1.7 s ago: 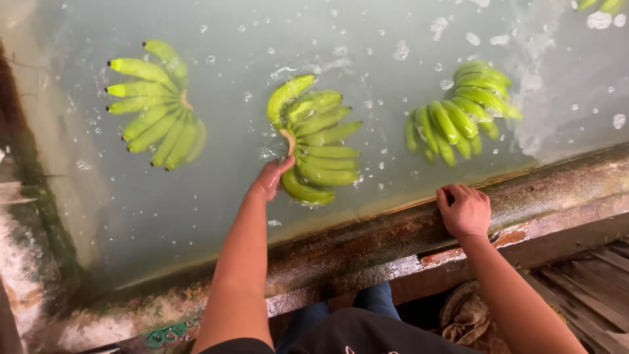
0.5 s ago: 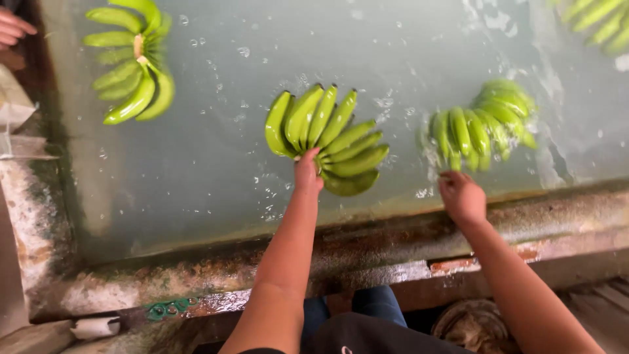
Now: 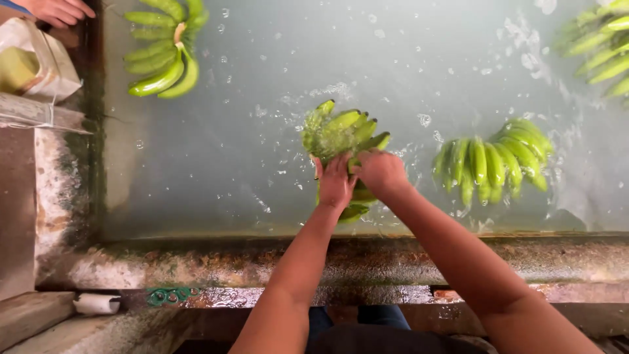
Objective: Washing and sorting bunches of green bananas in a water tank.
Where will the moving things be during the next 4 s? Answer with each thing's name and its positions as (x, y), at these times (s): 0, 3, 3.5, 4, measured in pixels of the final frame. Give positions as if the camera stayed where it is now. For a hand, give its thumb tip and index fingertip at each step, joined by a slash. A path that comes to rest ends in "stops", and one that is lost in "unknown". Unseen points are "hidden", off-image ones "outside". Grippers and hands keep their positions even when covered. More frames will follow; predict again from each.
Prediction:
right hand: (354, 170)/(362, 160) outside outside outside

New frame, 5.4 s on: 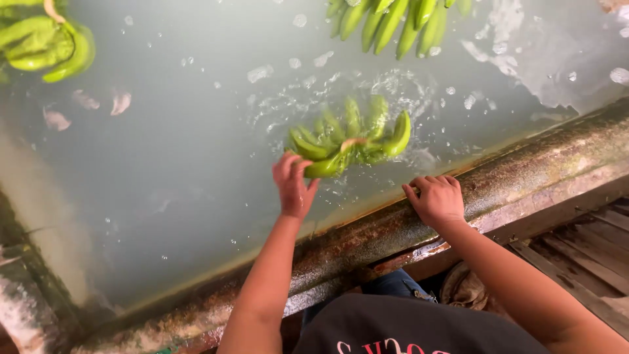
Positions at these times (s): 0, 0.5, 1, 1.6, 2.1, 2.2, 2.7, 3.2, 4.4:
green banana bunch: (349, 141) (304, 134) (287, 136) (224, 150) outside stops
green banana bunch: (398, 22) (398, 22) (398, 22) (398, 22) (369, 26) (367, 24) (357, 66) (359, 89) (258, 176)
left hand: (323, 182)/(309, 161) (296, 147)/(300, 148) (287, 144)/(285, 138) (218, 170)/(229, 154) (357, 30)/(347, 16) (363, 35)/(349, 15) (359, 118)/(349, 104) (387, 99)/(364, 66) (269, 163)/(241, 173)
right hand: (405, 187)/(415, 188) (406, 187)/(416, 188) (410, 184)/(420, 187) (414, 184)/(426, 186) (403, 188)/(413, 189) (402, 188)/(412, 189) (402, 185)/(411, 185) (406, 184)/(415, 184) (447, 161)/(456, 117)

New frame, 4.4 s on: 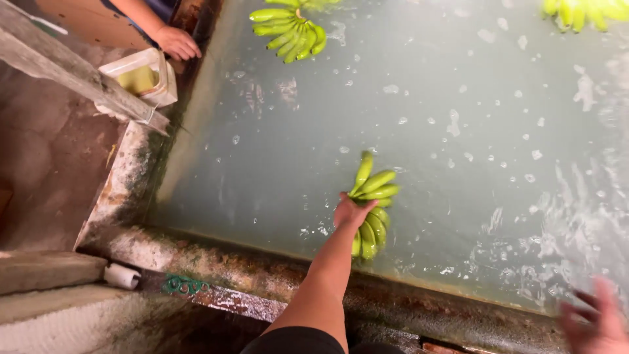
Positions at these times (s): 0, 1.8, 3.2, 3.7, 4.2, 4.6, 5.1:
green banana bunch: (371, 205) (349, 209) (356, 212) (354, 210) (353, 203) (347, 190) (347, 185)
curved knife with wooden handle: (447, 348) (447, 348) hidden hidden hidden (454, 240) (406, 216)
left hand: (380, 204)/(349, 197) (347, 203)/(337, 206) (352, 207)/(364, 223) (351, 207)/(362, 224) (353, 207)/(361, 219) (350, 207)/(355, 209) (351, 205)/(351, 202)
right hand: (542, 304)/(571, 273) (502, 347)/(525, 317) unknown

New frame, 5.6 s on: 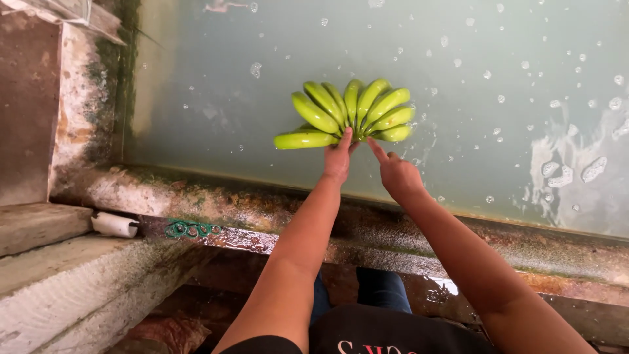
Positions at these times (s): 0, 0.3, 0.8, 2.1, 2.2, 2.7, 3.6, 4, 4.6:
green banana bunch: (348, 114) (346, 114) (338, 131) (389, 117) (390, 111) (415, 121) (395, 123) (410, 112) (378, 106)
single green banana: hidden hidden hidden (518, 175) (517, 206) stops
curved knife with wooden handle: (376, 149) (372, 150) (399, 133) (524, 175) (493, 158) (448, 179) (549, 312) (523, 296) (525, 304)
left hand: (347, 129)/(343, 124) (351, 130)/(348, 126) (329, 133)/(328, 137) (390, 160)/(383, 127) (389, 150)/(385, 128) (418, 154)/(410, 148) (389, 121)/(367, 132) (403, 116)/(380, 127) (373, 128)/(372, 118)
right hand: (389, 168)/(372, 136) (386, 168)/(369, 139) (395, 133)/(395, 116) (502, 182)/(526, 171) (488, 167)/(493, 163) (444, 150)/(438, 151) (539, 311)/(546, 308) (519, 299)/(525, 303) (577, 278)/(599, 277)

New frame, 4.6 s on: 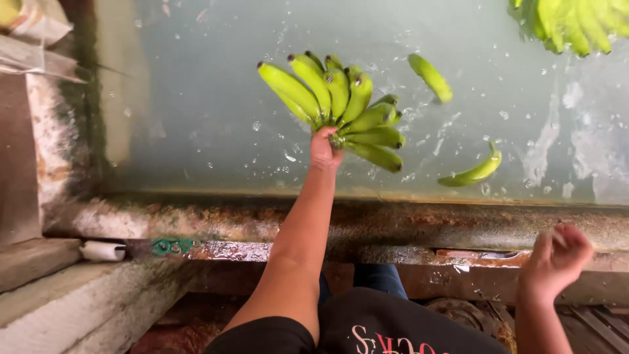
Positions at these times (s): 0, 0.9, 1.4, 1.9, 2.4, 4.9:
green banana bunch: (336, 106) (316, 108) (297, 106) (307, 107) (288, 121) (268, 149)
single green banana: (476, 172) (476, 172) (476, 172) (476, 172) (416, 198) hidden
left hand: (334, 127)/(334, 118) (295, 93)/(305, 87) (292, 89)/(307, 93) (281, 74)/(303, 86) (255, 128)/(264, 136) unknown
right hand: (544, 240)/(563, 236) (385, 194)/(385, 202) (382, 218)/(385, 205) (371, 204)/(415, 138) (433, 206)/(430, 180) outside

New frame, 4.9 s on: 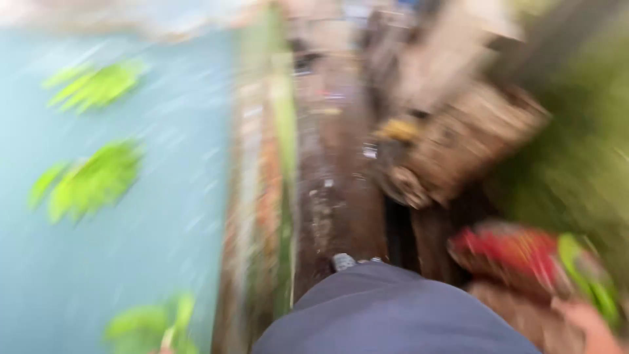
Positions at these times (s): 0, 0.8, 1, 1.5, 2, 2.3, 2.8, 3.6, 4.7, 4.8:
green banana bunch: (152, 327) (152, 327) (152, 327) (152, 327) (152, 327) (152, 327) (152, 327) outside (144, 316) (156, 304)
yellow sponge: hidden hidden hidden hidden hidden outside outside (147, 265) outside outside
right hand: (546, 291)/(563, 288) (264, 182)/(257, 174) (270, 178)/(261, 171) (268, 199)/(258, 189) (236, 328)/(227, 317) (231, 329)/(222, 318) outside/(96, 351) (152, 237)/(148, 228) (145, 325)/(136, 333) (125, 321)/(115, 329)

